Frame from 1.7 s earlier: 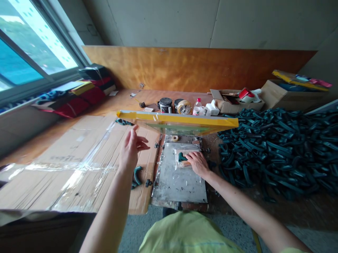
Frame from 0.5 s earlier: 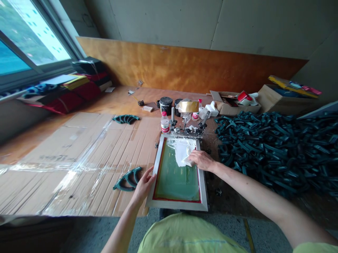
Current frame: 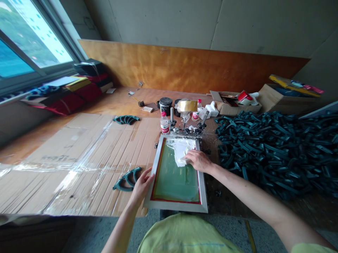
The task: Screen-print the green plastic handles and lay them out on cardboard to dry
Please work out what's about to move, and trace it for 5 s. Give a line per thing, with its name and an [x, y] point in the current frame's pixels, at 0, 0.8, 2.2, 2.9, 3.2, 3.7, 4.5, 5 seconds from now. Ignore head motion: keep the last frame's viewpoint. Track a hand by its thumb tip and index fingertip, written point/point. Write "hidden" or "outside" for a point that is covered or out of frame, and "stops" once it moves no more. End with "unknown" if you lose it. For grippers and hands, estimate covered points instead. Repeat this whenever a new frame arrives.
screen-printing frame: [177, 174] [182, 125] [184, 124] [178, 172] [178, 172] [178, 172] [177, 173] [184, 126]
small squeegee: [187, 158] hidden hidden [185, 136] [184, 143] [185, 159] [185, 137] hidden
green plastic handle: hidden [186, 159] [123, 193] [115, 193] stops
left hand: [154, 174]/[153, 169] [143, 130]/[150, 130] [133, 157]/[134, 162] [152, 170]/[151, 165] [154, 172]/[153, 167] [154, 172]/[154, 169] [150, 168]/[151, 164] [140, 123]/[150, 126]
right hand: [187, 159]/[184, 158] [190, 161]/[190, 156] [186, 161]/[185, 162] [191, 140]/[188, 131] [184, 146]/[185, 142] [188, 161]/[186, 163] [184, 141]/[181, 129] [194, 158]/[193, 154]

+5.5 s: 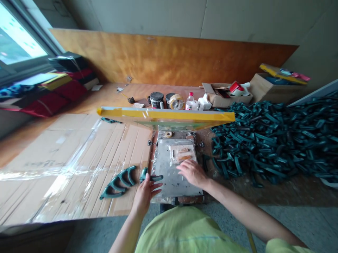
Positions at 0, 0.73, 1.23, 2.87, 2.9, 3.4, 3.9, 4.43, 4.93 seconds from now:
screen-printing frame: [168, 119] [168, 119] [168, 119] [168, 119] [168, 119] [168, 119] [172, 163] [174, 166] [175, 167]
small squeegee: hidden hidden hidden [180, 123] [180, 123] [180, 123] [180, 123] [177, 139] [179, 147]
nested bunch of green plastic handles: [124, 179] [124, 179] [122, 181] [113, 129] stops
green plastic handle: [109, 194] [109, 194] [108, 196] [103, 131] stops
green plastic handle: [150, 177] [104, 207] [102, 204] [98, 133] stops
green plastic handle: hidden hidden hidden [194, 154] [188, 153] [179, 154] hidden hidden hidden
left hand: [150, 175]/[155, 178] [103, 202]/[112, 208] [116, 192]/[107, 200] [125, 143]/[123, 142] [126, 145]/[125, 144] [129, 137]/[130, 137] [133, 155]/[141, 158] [147, 172]/[147, 166] [147, 172]/[147, 166]
right hand: [180, 173]/[178, 170] [213, 160]/[212, 158] [215, 161]/[212, 156] [197, 157]/[195, 153] [194, 157]/[191, 153] [183, 155]/[177, 151] [197, 141]/[194, 137] [179, 143]/[179, 143] [183, 149]/[179, 152]

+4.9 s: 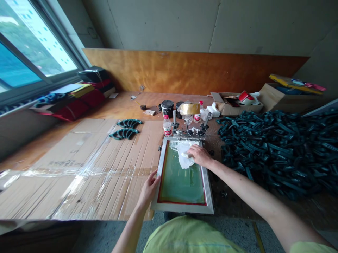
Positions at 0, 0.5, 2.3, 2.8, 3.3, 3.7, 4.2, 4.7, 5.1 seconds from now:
screen-printing frame: [184, 174] [184, 174] [176, 126] [184, 127] [182, 174] [182, 174] [182, 174] [186, 155] [185, 127]
small squeegee: [190, 154] [188, 137] hidden hidden [188, 138] [191, 156] [191, 161] [189, 132] [189, 132]
left hand: [159, 176]/[158, 171] [154, 167]/[156, 164] unknown
right hand: [194, 156]/[190, 159] [190, 138]/[188, 128] [226, 166]/[223, 164] [194, 162]/[188, 162] [196, 142]/[193, 132] [195, 157]/[191, 160] [194, 161]/[189, 163] [204, 135]/[204, 132] [191, 165]/[191, 164]

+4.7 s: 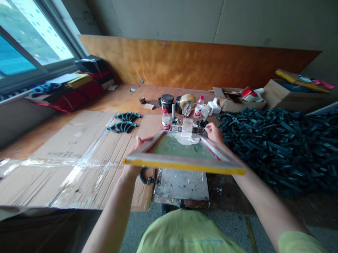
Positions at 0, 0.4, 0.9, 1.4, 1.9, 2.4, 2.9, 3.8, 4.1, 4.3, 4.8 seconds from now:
screen-printing frame: [183, 150] [183, 122] [183, 122] [183, 122] [181, 162] [179, 168] [179, 169] [186, 121] stops
small squeegee: [187, 126] [187, 126] [187, 126] [187, 126] [187, 126] [187, 148] [186, 157] hidden hidden hidden hidden
green plastic handle: hidden [186, 155] [131, 178] [134, 177] stops
green plastic handle: hidden hidden [209, 162] [190, 156] hidden hidden hidden [188, 156] [165, 173] [125, 184] [139, 182]
green plastic handle: hidden hidden hidden hidden hidden hidden hidden hidden hidden [212, 163] [198, 153]
left hand: [141, 139]/[152, 140] [167, 151]/[172, 155] [133, 174]/[137, 180] [143, 141]/[143, 147] [144, 148]/[153, 150] [157, 168]/[156, 163] [157, 168]/[156, 164] [152, 133]/[158, 135] [164, 171]/[167, 177] [129, 181]/[133, 185] [146, 164]/[146, 170]
right hand: [203, 131]/[203, 128] [188, 161]/[188, 160] [212, 167]/[207, 157] [193, 158]/[190, 155] [204, 148]/[200, 147] [190, 149]/[187, 151] [191, 158]/[186, 160] [192, 159]/[191, 154] [180, 176]/[178, 172] [210, 164]/[211, 162] [204, 158]/[200, 153]

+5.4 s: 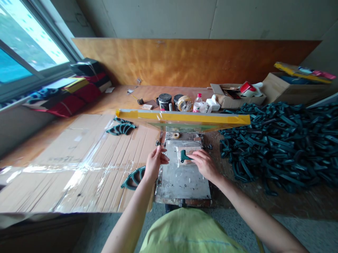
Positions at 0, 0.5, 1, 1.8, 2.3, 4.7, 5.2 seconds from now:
screen-printing frame: [183, 121] [183, 121] [179, 156] [178, 168] [178, 169] [194, 120] [194, 120]
small squeegee: hidden hidden [185, 126] [189, 152] [183, 140] hidden hidden
green plastic handle: [186, 157] [185, 155] hidden hidden hidden [117, 195] [117, 195]
green plastic handle: hidden hidden hidden hidden hidden [221, 155] [209, 152]
left hand: [162, 147]/[166, 152] [129, 143]/[135, 143] [136, 144]/[148, 146] [156, 170]/[155, 165] [155, 168]/[153, 163] [112, 138]/[120, 146] [138, 124]/[142, 130]

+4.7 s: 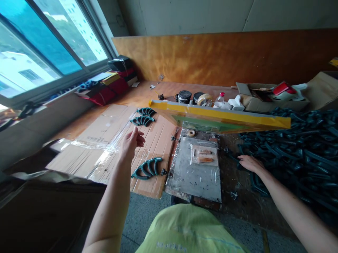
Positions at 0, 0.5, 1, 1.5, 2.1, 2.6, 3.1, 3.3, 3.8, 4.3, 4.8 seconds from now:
screen-printing frame: [214, 119] [214, 119] [202, 119] [195, 154] [192, 165] [191, 166] [195, 156] [204, 119] [217, 120] stops
small squeegee: hidden hidden hidden [202, 125] [201, 147] [200, 158] [202, 127] hidden hidden hidden hidden
green plastic handle: [237, 161] [225, 155] [200, 154] hidden hidden hidden hidden [202, 154] [177, 167] [133, 185] [133, 180]
left hand: [137, 126]/[142, 135] [160, 117]/[163, 123] [163, 113]/[166, 120] [163, 135]/[168, 140] [170, 159]/[169, 154] [171, 158]/[170, 154] [162, 136]/[170, 140] [162, 116]/[171, 122] [177, 164]/[181, 169] [131, 182]/[141, 185] [137, 176]/[135, 181]
right hand: [241, 160]/[237, 157] [225, 157]/[222, 157] [205, 155]/[200, 153] [224, 145]/[219, 144] [204, 148]/[201, 150] [205, 157]/[201, 158] [217, 128]/[218, 123] [214, 147]/[215, 143] [193, 168]/[191, 166] unknown

